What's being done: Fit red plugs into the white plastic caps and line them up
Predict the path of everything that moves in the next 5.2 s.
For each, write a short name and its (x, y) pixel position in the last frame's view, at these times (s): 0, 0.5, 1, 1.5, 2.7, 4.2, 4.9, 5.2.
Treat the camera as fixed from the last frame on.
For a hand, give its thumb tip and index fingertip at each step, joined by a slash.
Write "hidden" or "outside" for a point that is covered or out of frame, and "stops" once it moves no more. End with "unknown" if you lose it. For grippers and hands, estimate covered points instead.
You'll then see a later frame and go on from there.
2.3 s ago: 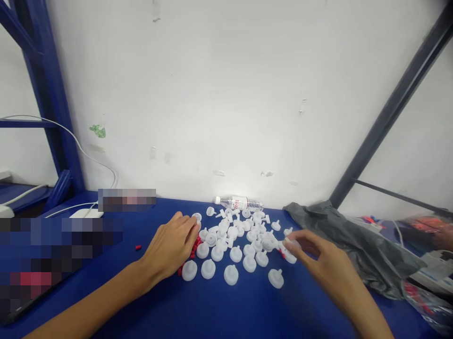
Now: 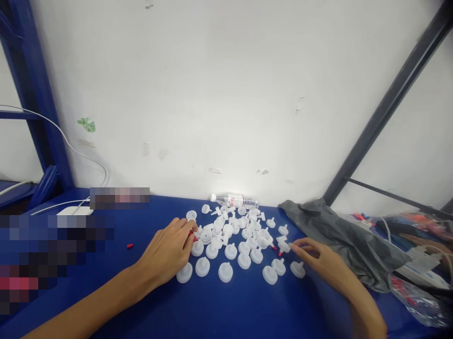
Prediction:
white plastic cap: (282, 245) (280, 240) (229, 255) (228, 263) hidden hidden hidden hidden
white plastic cap: hidden hidden hidden hidden (282, 252) (248, 246) (224, 248) (225, 253)
small red plug: (275, 248) (272, 244) (216, 261) hidden hidden hidden hidden hidden
small red plug: (280, 253) (280, 253) hidden hidden (275, 248) (250, 247) hidden hidden
left hand: (193, 232)/(196, 238) (204, 241)/(209, 239) (214, 259)/(209, 268) (223, 253)/(204, 278) (197, 230)/(202, 230) (213, 261)/(219, 253) (210, 257)/(214, 259) (206, 256)/(212, 261)
right hand: (292, 247)/(291, 250) (277, 241)/(283, 248) (223, 264)/(230, 248) (223, 275)/(221, 255) (281, 245)/(279, 248) (252, 233)/(246, 223) (214, 258)/(212, 241) (211, 259)/(218, 250)

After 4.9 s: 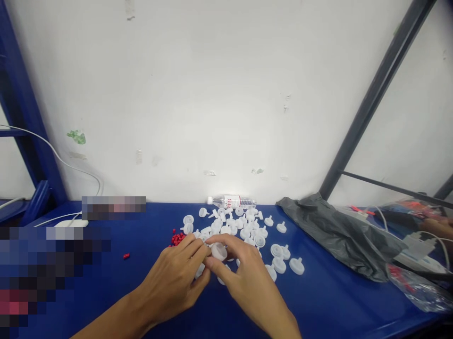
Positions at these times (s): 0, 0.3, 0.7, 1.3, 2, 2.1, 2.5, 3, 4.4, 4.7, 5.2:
white plastic cap: (219, 251) (220, 256) (249, 236) hidden hidden hidden hidden hidden hidden hidden hidden
white plastic cap: (183, 280) (183, 280) (183, 280) (183, 280) (200, 273) (210, 269) stops
left hand: (206, 261)/(210, 263) (202, 261)/(208, 265) (196, 236)/(183, 261) (191, 236)/(196, 240) (176, 224)/(186, 231) (177, 226)/(186, 232) (175, 226)/(186, 230) (176, 227)/(187, 224) (172, 224)/(180, 220) (141, 233)/(142, 230) (170, 223)/(173, 229)
right hand: (209, 262)/(207, 245) (206, 263)/(213, 254) (237, 243)/(246, 233) (268, 241)/(267, 244) (194, 281)/(185, 279) (208, 269)/(196, 262) (190, 287)/(196, 249) (240, 240)/(239, 219) (275, 196)/(265, 202) (271, 203)/(264, 209) (267, 204)/(261, 212)

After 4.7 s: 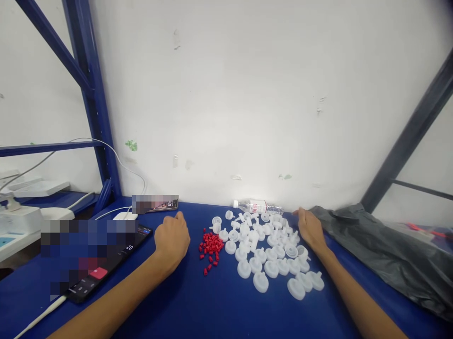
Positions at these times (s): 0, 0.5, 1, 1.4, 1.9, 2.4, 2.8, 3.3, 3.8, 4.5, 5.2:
left hand: (180, 226)/(179, 224) (203, 220)/(204, 226) (210, 222)/(207, 208) unknown
right hand: (301, 210)/(293, 215) (297, 211)/(290, 218) (301, 210)/(299, 205) (291, 213)/(296, 203) (292, 215)/(289, 216) unknown

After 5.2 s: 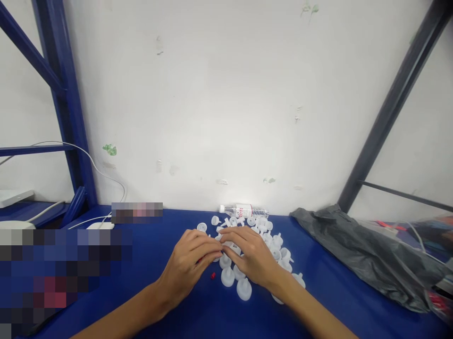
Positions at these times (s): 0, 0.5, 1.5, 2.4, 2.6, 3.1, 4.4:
white plastic cap: (220, 242) (219, 240) (212, 252) hidden hidden hidden (171, 234)
white plastic cap: hidden hidden hidden (208, 257) (209, 256) (215, 243) (217, 253)
left hand: (219, 253)/(223, 251) (217, 249)/(221, 249) (227, 258)/(227, 255) (181, 219)/(186, 222) (183, 222)/(188, 221) (190, 242)/(186, 247) (212, 252)/(223, 237)
right hand: (223, 247)/(220, 245) (223, 250)/(220, 247) (222, 258)/(213, 254) (218, 260)/(209, 260) (218, 262)/(206, 258) (224, 252)/(215, 247) (234, 260)/(224, 269)

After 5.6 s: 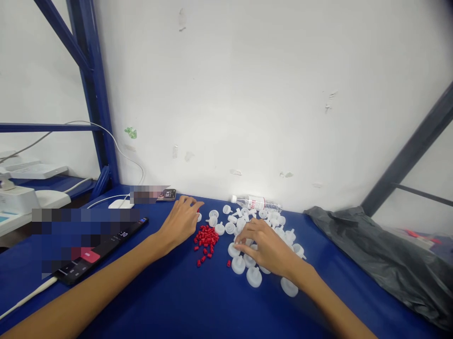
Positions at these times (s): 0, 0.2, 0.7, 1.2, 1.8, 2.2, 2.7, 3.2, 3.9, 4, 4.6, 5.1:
white plastic cap: (234, 250) (238, 243) (238, 241) (236, 237) (234, 240) (234, 241) (198, 216) hidden hidden hidden hidden hidden
white plastic cap: hidden hidden hidden hidden hidden hidden (238, 243) (237, 235) (240, 233) (240, 234) (236, 241) (237, 238)
small red plug: hidden hidden hidden hidden hidden hidden hidden hidden hidden (207, 218) (218, 226) (231, 236)
left hand: (199, 212)/(204, 208) (202, 216)/(205, 221) (202, 221)/(206, 224) (231, 232)/(233, 234) (231, 248)/(247, 230) (235, 253)/(246, 243) (210, 209)/(210, 213) (193, 218)/(197, 222) (204, 222)/(205, 224) (207, 223)/(208, 224) (231, 233)/(232, 234) (234, 243)/(233, 233)
right hand: (237, 246)/(238, 245) (242, 233)/(240, 233) (236, 240)/(241, 234) (232, 244)/(241, 239) (232, 248)/(245, 250) (231, 250)/(245, 252) (239, 235)/(238, 236) (240, 234)/(238, 235) (235, 238)/(238, 228) (233, 240)/(238, 228) (228, 248)/(238, 236) (232, 247)/(242, 244)

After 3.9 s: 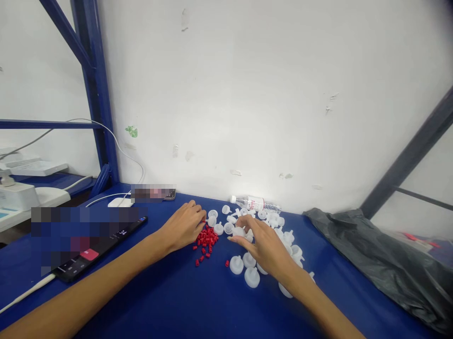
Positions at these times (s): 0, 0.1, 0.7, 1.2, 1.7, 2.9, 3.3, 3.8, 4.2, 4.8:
white plastic cap: (239, 234) (239, 234) (235, 241) (236, 238) (229, 245) hidden hidden hidden hidden hidden
small red plug: hidden (206, 218) (217, 226) (230, 236) hidden hidden hidden hidden hidden hidden
left hand: (203, 222)/(204, 224) (206, 223)/(207, 224) (230, 233)/(231, 234) (233, 243)/(232, 233) (240, 260)/(247, 253) (202, 216)/(198, 222) (196, 217)/(195, 223) (202, 225)/(202, 229) stops
right hand: (234, 238)/(237, 228) (232, 240)/(237, 228) (227, 248)/(236, 236) (231, 247)/(241, 244) (232, 249)/(233, 249) (240, 231)/(234, 233) (240, 231)/(237, 238) (239, 230)/(235, 232) (242, 229)/(235, 221) (236, 238)/(231, 222)

